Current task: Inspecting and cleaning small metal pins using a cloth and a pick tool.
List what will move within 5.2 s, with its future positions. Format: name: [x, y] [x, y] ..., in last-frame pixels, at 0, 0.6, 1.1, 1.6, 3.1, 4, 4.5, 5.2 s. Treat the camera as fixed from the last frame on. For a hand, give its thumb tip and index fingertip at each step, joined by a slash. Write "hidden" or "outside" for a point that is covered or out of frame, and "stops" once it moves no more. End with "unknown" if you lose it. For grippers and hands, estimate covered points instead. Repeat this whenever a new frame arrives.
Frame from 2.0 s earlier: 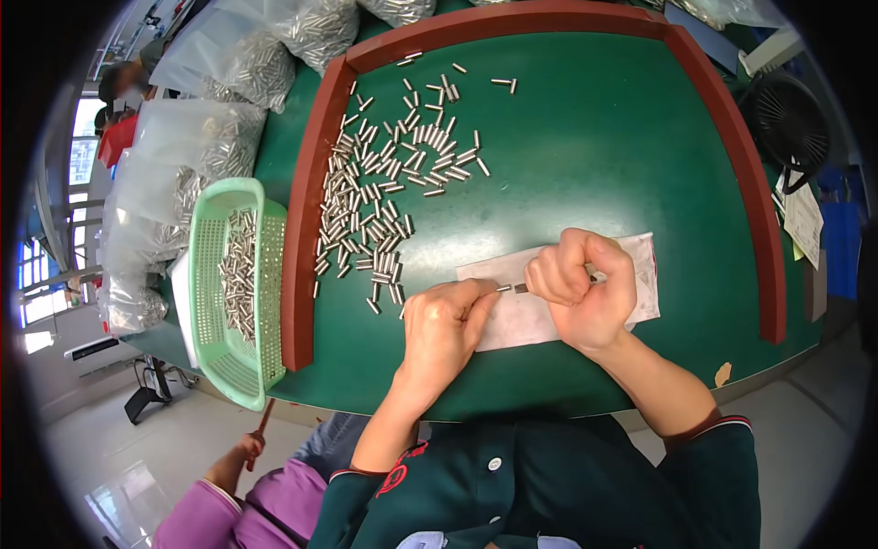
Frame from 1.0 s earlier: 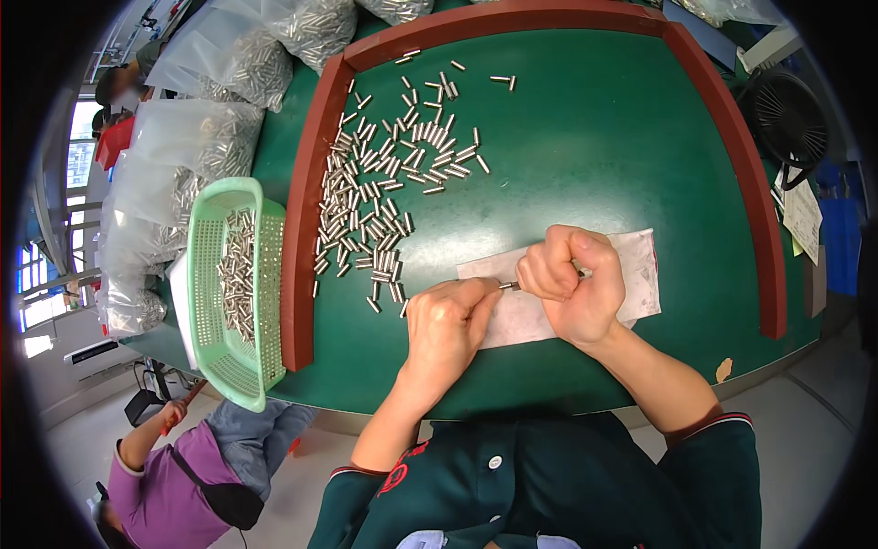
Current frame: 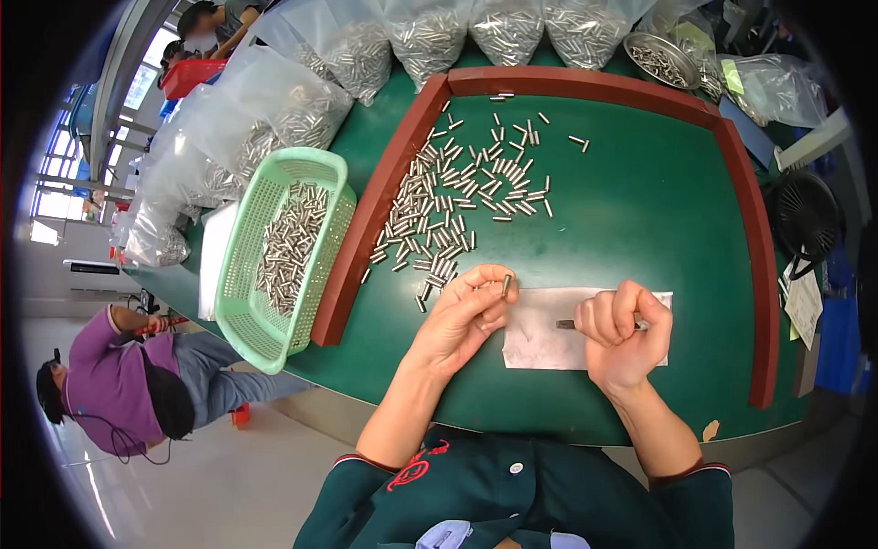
small metal pin: hidden hidden [520, 275] [549, 315] [516, 280] hidden hidden hidden
left hand: [497, 286]/[505, 283] [469, 257]/[460, 259] [501, 281]/[499, 277] [532, 317]/[531, 312] [508, 282]/[525, 274] [256, 244]/[275, 255] [455, 249]/[450, 246] [458, 247]/[458, 245]
right hand: [643, 290]/[626, 333] [652, 290]/[636, 334] [651, 291]/[634, 333] [633, 288]/[619, 326] [619, 284]/[609, 322] [622, 283]/[611, 324] [625, 284]/[613, 324] [620, 290]/[610, 328]

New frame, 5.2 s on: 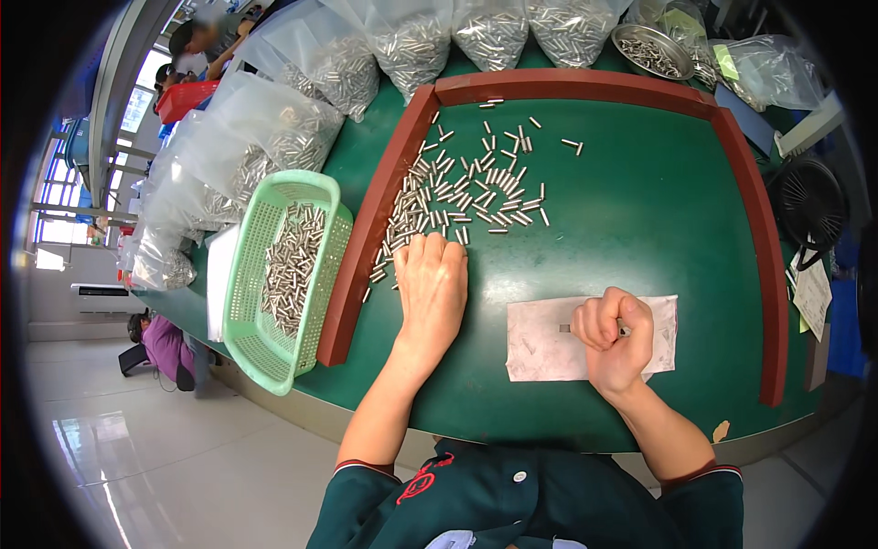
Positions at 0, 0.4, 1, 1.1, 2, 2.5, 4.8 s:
flat metal pick tool: [567, 328] [640, 333] [731, 332] [732, 334] [732, 321] [737, 318] [566, 324]
left hand: [456, 261]/[456, 259] [536, 246]/[540, 240] [532, 253]/[539, 248] [531, 254]/[541, 251] [632, 40]/[633, 35] [649, 43]/[639, 39] [537, 328]/[535, 325]
right hand: [620, 300]/[611, 339] [745, 343]/[703, 381] [780, 367]/[745, 384] [773, 371]/[738, 384] [699, 360]/[697, 367] [717, 353]/[706, 362] [629, 282]/[611, 329]

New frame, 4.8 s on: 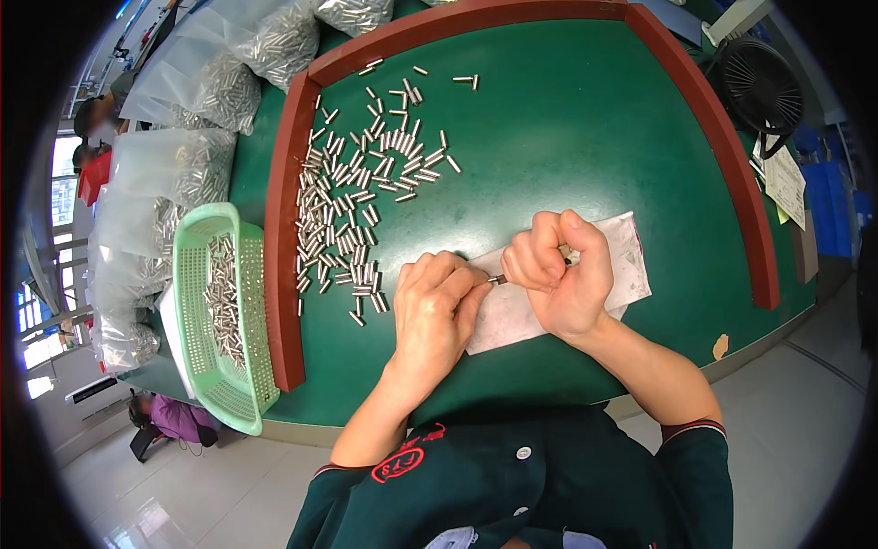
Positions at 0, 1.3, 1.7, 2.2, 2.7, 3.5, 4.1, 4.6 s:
small metal pin: [492, 280] [465, 266] hidden hidden hidden hidden hidden hidden
small metal pin: hidden hidden hidden hidden hidden [390, 193] [416, 203] [417, 207]
left hand: [479, 288]/[475, 286] [449, 259]/[471, 262] [413, 214]/[403, 209] [407, 198]/[396, 195] [390, 198]/[385, 197] [384, 202]/[375, 199] [410, 211]/[418, 196] [411, 211]/[426, 197]
right hand: [564, 210]/[559, 270] [553, 219]/[555, 273] [554, 230]/[557, 282] [551, 230]/[555, 278] [551, 231]/[555, 279] [551, 229]/[556, 277] [555, 222]/[554, 276] [557, 225]/[555, 279]

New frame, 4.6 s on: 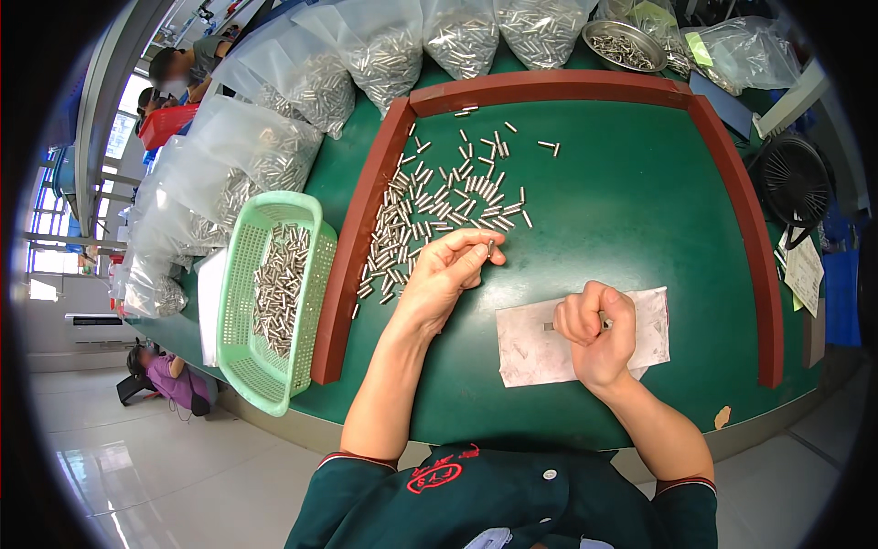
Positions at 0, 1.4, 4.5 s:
small metal pin: [490, 248] [544, 323] hidden
left hand: [485, 251]/[498, 241] [533, 326]/[530, 319] [507, 267]/[517, 260]

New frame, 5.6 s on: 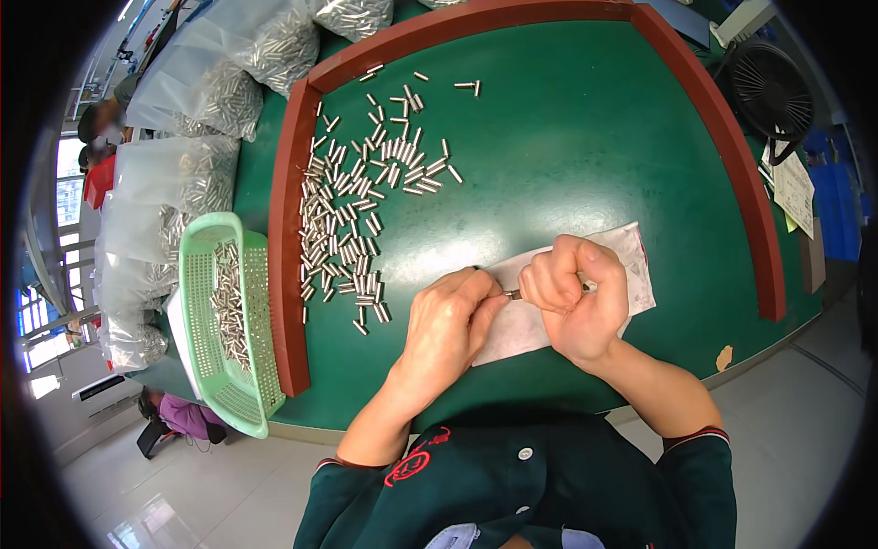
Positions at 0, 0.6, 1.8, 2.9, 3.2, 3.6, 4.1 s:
flat metal pick tool: [517, 294] [510, 295] [529, 288] stops
small metal pin: [509, 294] [507, 294] [477, 273] hidden hidden hidden hidden
small metal pin: hidden hidden hidden [409, 228] [445, 242] [435, 241] [415, 259]
left hand: [497, 301]/[488, 298] [497, 302]/[482, 302] [465, 262]/[480, 266] [391, 232]/[395, 237] [431, 247]/[441, 235] [426, 238]/[443, 235] [396, 234]/[418, 250]
right hand: [582, 245]/[574, 294] [574, 271]/[565, 318] [599, 236]/[593, 287] [602, 230]/[597, 280] unknown

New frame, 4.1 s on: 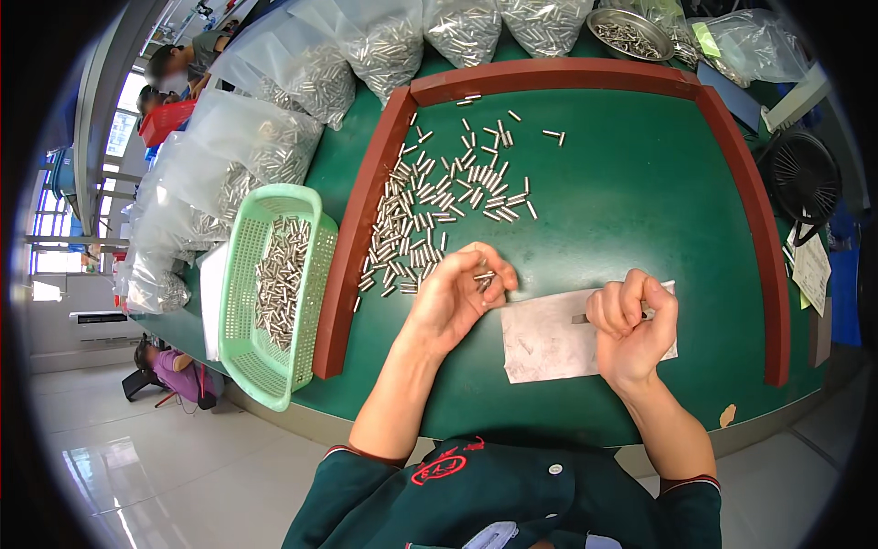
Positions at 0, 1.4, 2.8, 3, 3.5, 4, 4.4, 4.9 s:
small metal pin: hidden [500, 262] [558, 321] [557, 323] [556, 320] [526, 292] hidden hidden
left hand: [473, 250]/[488, 269] [491, 261]/[509, 257] [547, 323]/[542, 321] [543, 327]/[540, 326] [543, 325]/[538, 322] [517, 287]/[530, 287] [446, 240]/[441, 238] [506, 287]/[506, 282]

